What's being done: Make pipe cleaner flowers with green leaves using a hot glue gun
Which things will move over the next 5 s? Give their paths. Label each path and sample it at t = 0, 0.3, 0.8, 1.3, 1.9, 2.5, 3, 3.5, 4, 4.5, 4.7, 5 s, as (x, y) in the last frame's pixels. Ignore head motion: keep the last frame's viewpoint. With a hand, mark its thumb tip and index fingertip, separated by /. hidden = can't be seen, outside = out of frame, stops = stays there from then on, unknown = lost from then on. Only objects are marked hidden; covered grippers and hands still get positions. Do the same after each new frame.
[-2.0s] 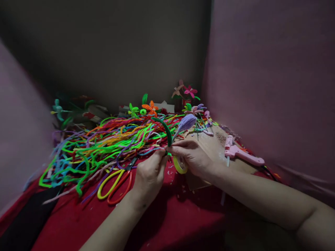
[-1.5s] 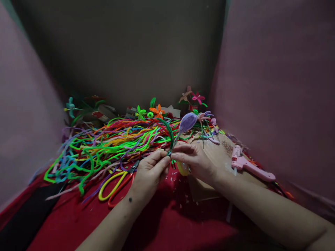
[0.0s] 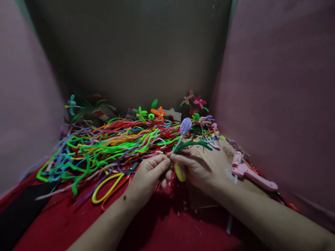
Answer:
left hand: (174, 162)/(172, 170) (172, 159)/(168, 169) (170, 160)/(171, 168) (173, 163)/(173, 168) (173, 161)/(172, 170) (173, 163)/(173, 171) (168, 164)/(170, 170) (172, 161)/(172, 166) (169, 166)/(172, 169) (170, 158)/(169, 165) (170, 159)/(169, 167) (170, 162)/(169, 168)
right hand: (172, 158)/(170, 159) (172, 159)/(173, 165) (171, 162)/(169, 154) (173, 160)/(175, 155) (171, 162)/(169, 158) (171, 160)/(171, 160) (171, 160)/(171, 158) (172, 160)/(174, 165) unknown

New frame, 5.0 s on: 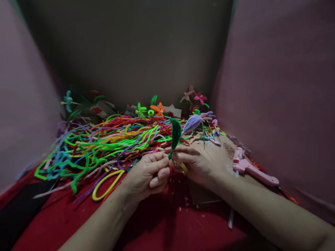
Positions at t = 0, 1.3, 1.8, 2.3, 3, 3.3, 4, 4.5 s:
purple pipe cleaner tulip with green leaf: (180, 136) (177, 135) (177, 134) (177, 135) (171, 149) (175, 142) (180, 136) (179, 134)
yellow-green tape roll: (183, 167) (184, 164) (184, 164) (183, 164) (186, 157) (186, 158) (187, 159) (187, 163)
left hand: (171, 158)/(170, 164) (174, 158)/(172, 168) (174, 161)/(174, 163) (172, 158)/(169, 169) (171, 158)/(165, 168) (173, 158)/(173, 164) (169, 156)/(168, 161) (171, 154)/(170, 159)
right hand: (172, 158)/(167, 151) (173, 154)/(172, 152) (173, 155)/(173, 152) (171, 155)/(172, 153) (170, 158)/(169, 159) (172, 154)/(173, 159) (175, 160)/(175, 156) (173, 155)/(168, 151)

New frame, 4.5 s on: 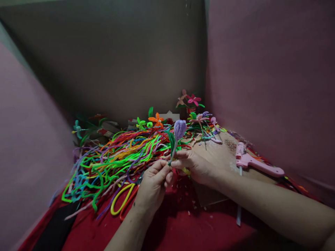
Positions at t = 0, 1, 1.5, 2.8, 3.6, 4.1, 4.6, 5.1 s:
left hand: (171, 164)/(171, 168) (171, 166)/(173, 170) (173, 165)/(173, 166) (174, 165)/(173, 173) (173, 168)/(174, 177) (171, 171)/(173, 165) (169, 167)/(171, 170) (172, 166)/(173, 170)

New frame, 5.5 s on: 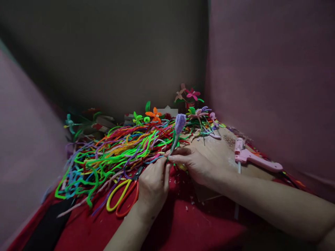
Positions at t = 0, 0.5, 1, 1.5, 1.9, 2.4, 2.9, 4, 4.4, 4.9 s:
left hand: (169, 166)/(171, 159) (167, 161)/(169, 164) (168, 160)/(169, 165) (171, 166)/(173, 163) (172, 163)/(172, 169) (170, 161)/(169, 169) (169, 163)/(171, 168) (170, 162)/(172, 170) (170, 162)/(173, 170) (168, 166)/(170, 163)

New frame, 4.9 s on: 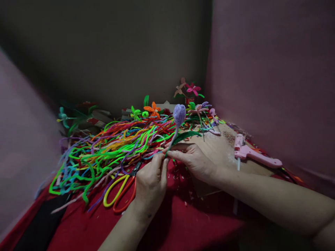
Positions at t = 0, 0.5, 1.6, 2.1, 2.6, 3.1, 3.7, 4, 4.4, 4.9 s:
left hand: (167, 162)/(169, 159) (170, 157)/(169, 162) (164, 158)/(165, 163) (156, 153)/(157, 157) (168, 162)/(168, 156) (164, 159)/(168, 160) (169, 156)/(172, 155) (168, 161)/(170, 158) (164, 158)/(167, 160) (168, 156)/(165, 163)
right hand: (168, 152)/(162, 152) (168, 152)/(164, 157) (164, 159)/(162, 164) (165, 154)/(163, 160) (168, 153)/(168, 159) (163, 156)/(168, 160) (168, 154)/(164, 155) (168, 154)/(167, 155) (167, 154)/(159, 154) (166, 154)/(161, 157)

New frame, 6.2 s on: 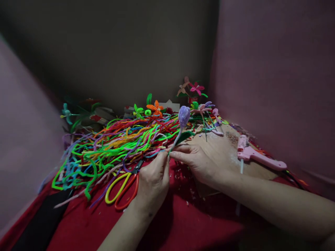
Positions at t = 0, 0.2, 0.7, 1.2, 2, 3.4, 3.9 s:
left hand: (168, 160)/(173, 156) (169, 158)/(172, 160) (172, 157)/(171, 165) (173, 157)/(175, 165) (172, 156)/(171, 162) (172, 155)/(172, 163) (173, 159)/(173, 160)

